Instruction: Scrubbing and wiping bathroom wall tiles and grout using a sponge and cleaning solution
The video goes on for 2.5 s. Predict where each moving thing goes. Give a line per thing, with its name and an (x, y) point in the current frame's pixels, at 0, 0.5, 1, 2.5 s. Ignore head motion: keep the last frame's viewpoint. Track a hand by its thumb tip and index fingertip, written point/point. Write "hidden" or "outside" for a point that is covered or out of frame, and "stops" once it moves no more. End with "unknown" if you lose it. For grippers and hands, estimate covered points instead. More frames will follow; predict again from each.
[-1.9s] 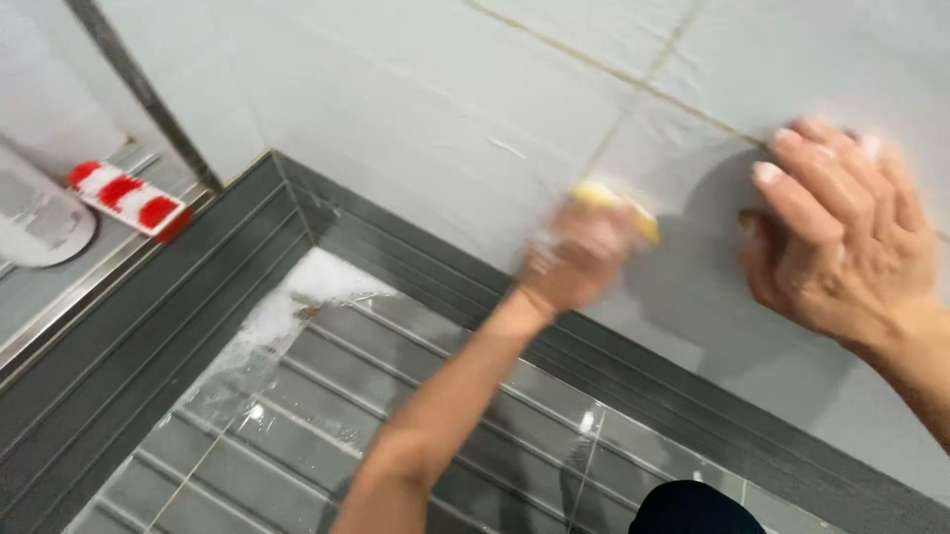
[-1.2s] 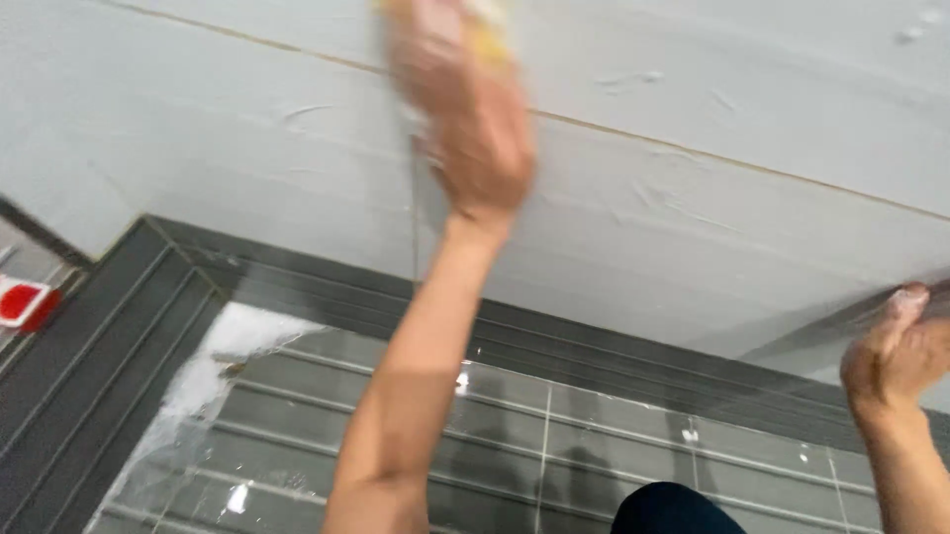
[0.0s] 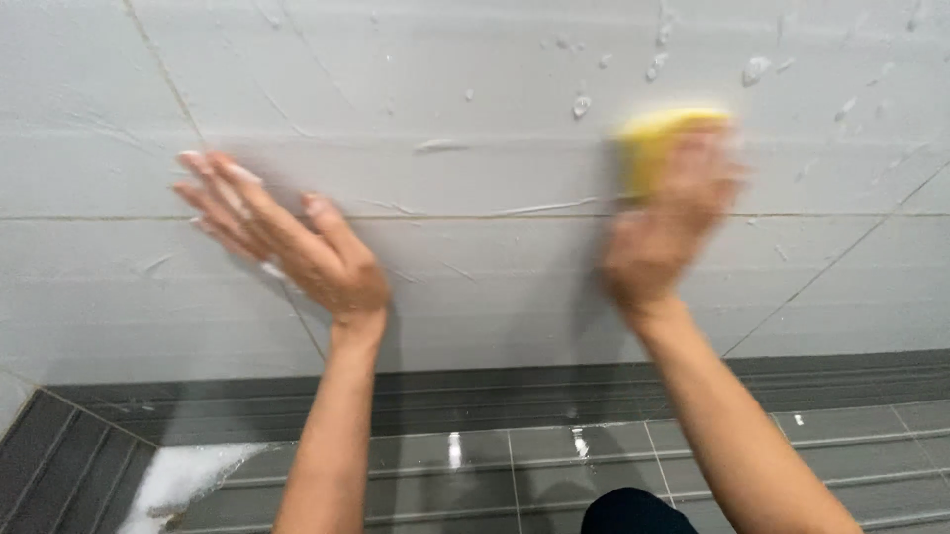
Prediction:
yellow sponge: (668, 148) (307, 104) (669, 1) outside
left hand: (305, 199)/(221, 166) (285, 194)/(207, 154) (347, 178)/(217, 153) (375, 172)/(273, 129)
right hand: (639, 206)/(669, 150) (329, 160)/(292, 101) (638, 85)/(681, 5) (881, 21)/outside

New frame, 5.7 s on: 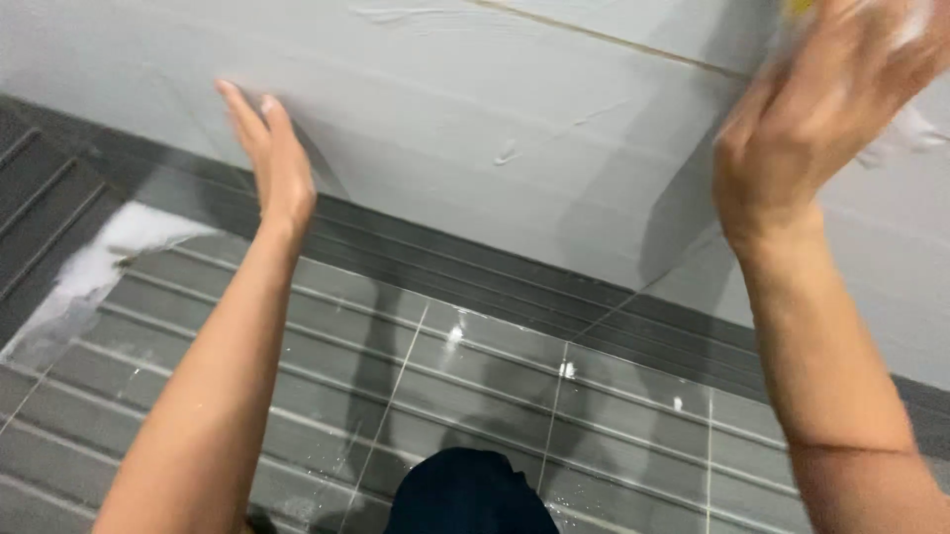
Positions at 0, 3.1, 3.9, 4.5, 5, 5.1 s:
yellow sponge: (803, 12) (207, 60) (208, 80) (371, 181) (464, 238) (405, 201)
left hand: (264, 104)/(221, 86) (221, 197)/(239, 194) (216, 195)/(237, 194) (220, 186)/(235, 184) (208, 167)/(224, 163) (208, 169)/(222, 169)
right hand: (782, 49)/(899, 15) (286, 105)/(213, 91) (257, 102)/(183, 78) unknown

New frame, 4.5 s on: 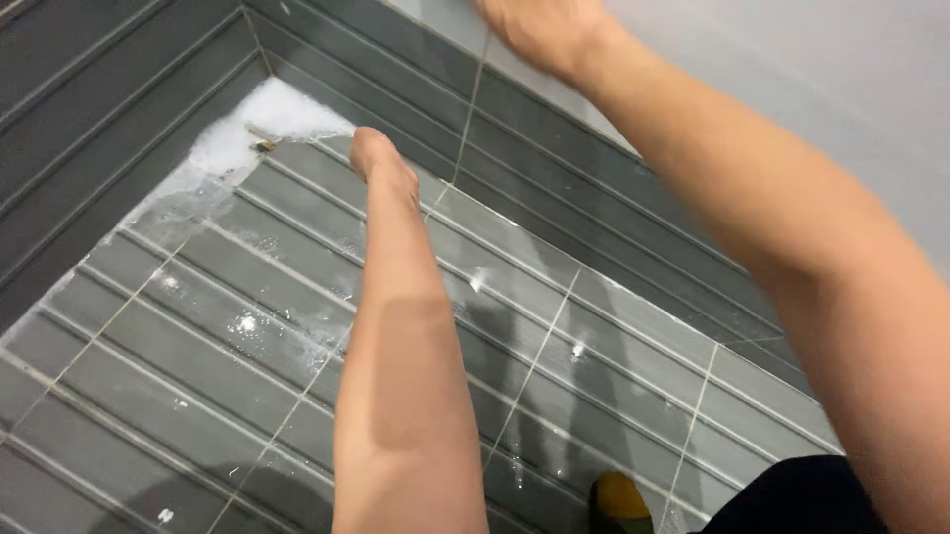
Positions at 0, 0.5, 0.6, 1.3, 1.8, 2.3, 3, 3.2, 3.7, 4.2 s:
yellow sponge: (516, 180) (575, 263) (538, 208) (549, 161) (591, 266) (563, 251) (523, 229) (450, 161) (429, 182) (416, 180)
left hand: (371, 141)/(374, 144) (369, 118)/(373, 120) (367, 120)/(369, 125) (369, 105)/(372, 106) (363, 98)/(372, 100) (383, 116)/(393, 118) (453, 192)/(435, 193) (442, 242)/(405, 221) (408, 311)/(323, 259) (404, 309)/(325, 245)

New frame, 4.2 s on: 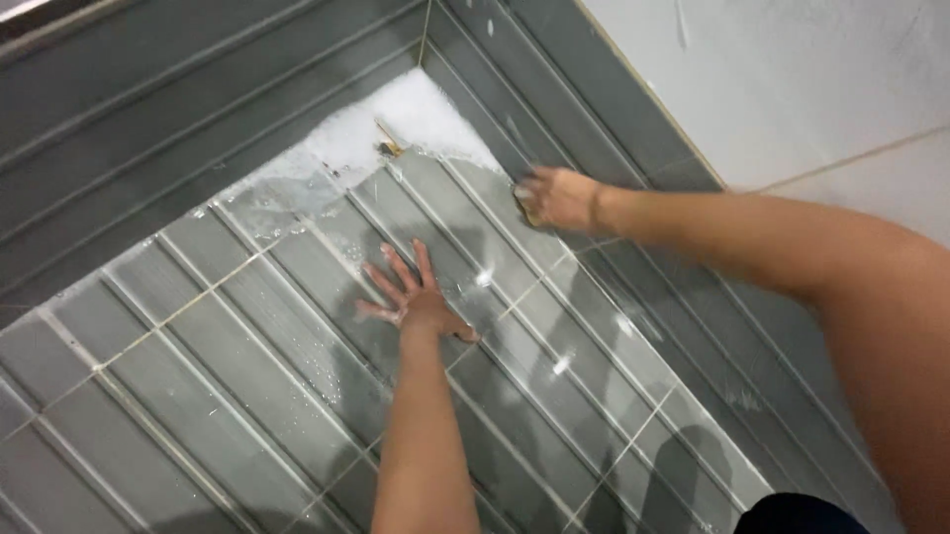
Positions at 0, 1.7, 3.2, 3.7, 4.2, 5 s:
yellow sponge: (527, 202) hidden (446, 77) (549, 64) (500, 86) (452, 108)
left hand: (476, 340)/(418, 243) (483, 333)/(420, 237) (489, 330)/(423, 229) (482, 325)/(413, 227) (484, 328)/(420, 224) (492, 327)/(430, 229)

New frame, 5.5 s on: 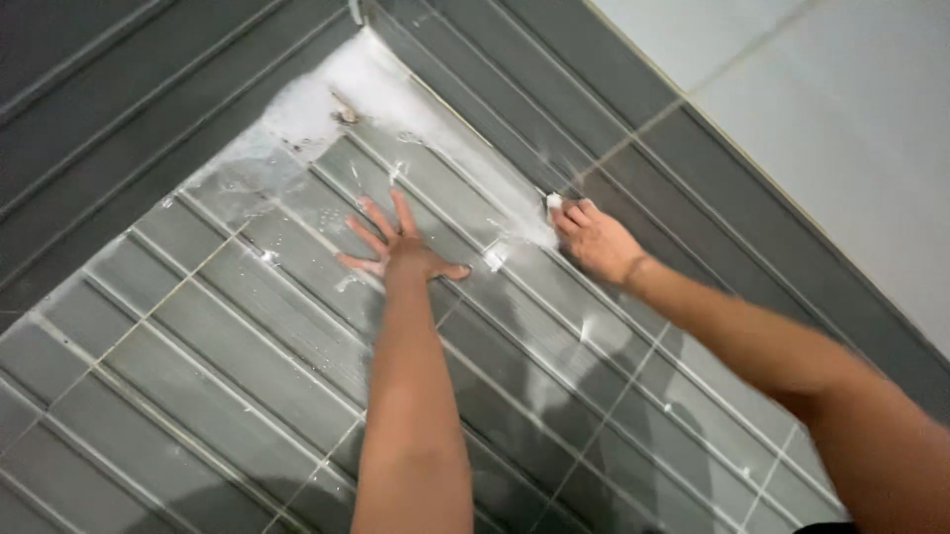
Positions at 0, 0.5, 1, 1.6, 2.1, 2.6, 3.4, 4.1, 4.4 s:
yellow sponge: (555, 209) (622, 85) (703, 238) (684, 341) (848, 455) (663, 195) (881, 462) (606, 127) (664, 164)
left hand: (467, 279)/(393, 194) (448, 286)/(427, 232) (473, 260)/(461, 222) (486, 278)/(460, 238) (591, 291)/(566, 243) (569, 290)/(547, 254) (587, 235)/(558, 172) (529, 243)/(493, 204) (517, 231)/(498, 217)
right hand: (569, 232)/(564, 224) (650, 127)/(648, 109) (739, 275)/(716, 245) (731, 344)/(699, 325) (884, 492)/(832, 460) (659, 241)/(647, 216) (925, 503)/(872, 478) (613, 150)/(611, 138) (671, 183)/(662, 165)

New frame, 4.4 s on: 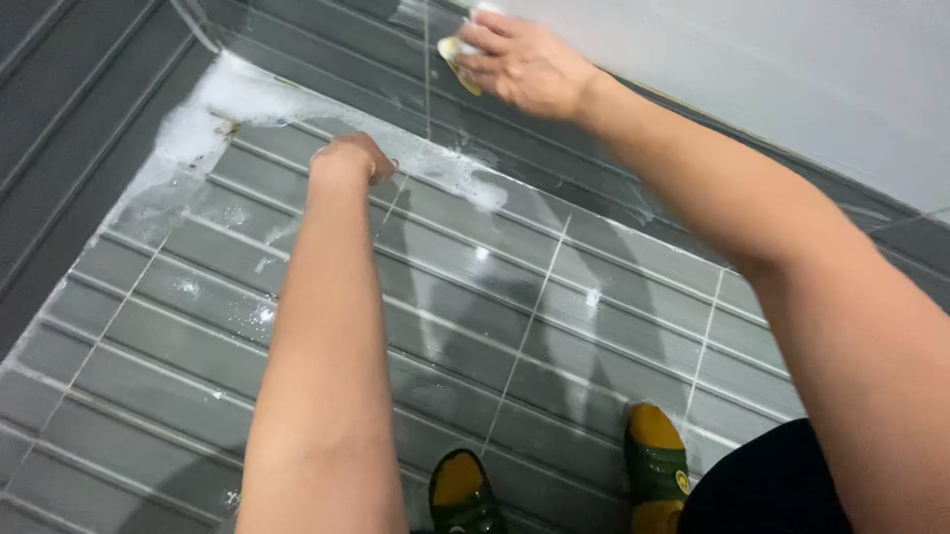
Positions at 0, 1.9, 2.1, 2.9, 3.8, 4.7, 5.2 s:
yellow sponge: (462, 59) (449, 79) (426, 68) (695, 230) (610, 225) (506, 166) (689, 278)
left hand: (380, 175)/(367, 172) (381, 182)/(371, 174) (378, 183)/(372, 180) (432, 167)/(426, 163) (418, 181)/(399, 172) (408, 182)/(400, 181) (425, 178)/(416, 176)
right hand: (475, 74)/(462, 61) (457, 70)/(448, 82) (434, 28)/(437, 41) (732, 233)/(709, 236) (631, 234)/(612, 229) (533, 182)/(519, 179) (713, 285)/(696, 279)

